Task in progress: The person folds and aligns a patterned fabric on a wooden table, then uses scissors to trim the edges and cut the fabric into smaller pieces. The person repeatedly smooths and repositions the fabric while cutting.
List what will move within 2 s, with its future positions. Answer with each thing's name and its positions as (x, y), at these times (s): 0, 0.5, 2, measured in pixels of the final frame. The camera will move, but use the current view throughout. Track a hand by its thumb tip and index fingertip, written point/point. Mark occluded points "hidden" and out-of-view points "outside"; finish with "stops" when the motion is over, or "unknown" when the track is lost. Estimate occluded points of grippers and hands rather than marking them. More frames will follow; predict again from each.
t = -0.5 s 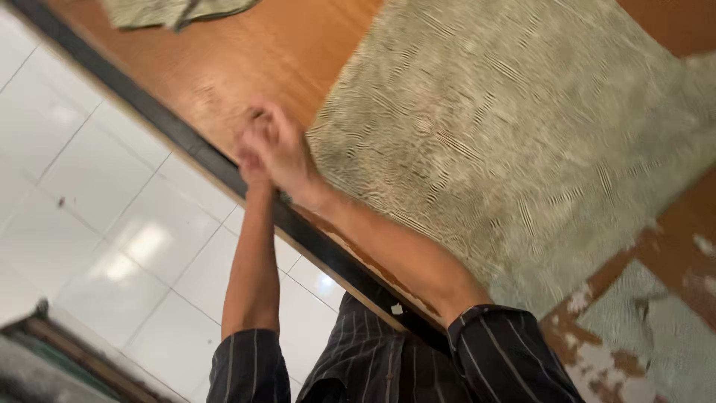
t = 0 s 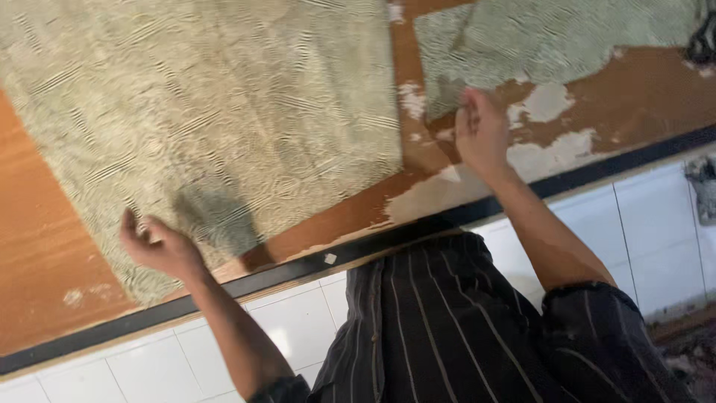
small green patterned fabric piece: (548, 39) (522, 45) (542, 72)
black-handled scissors: (703, 43) outside outside
left hand: (146, 217)/(127, 213) (490, 69)/(442, 30) (483, 141)/(491, 125)
right hand: (461, 112)/(464, 96) (644, 33)/(667, 22) unknown

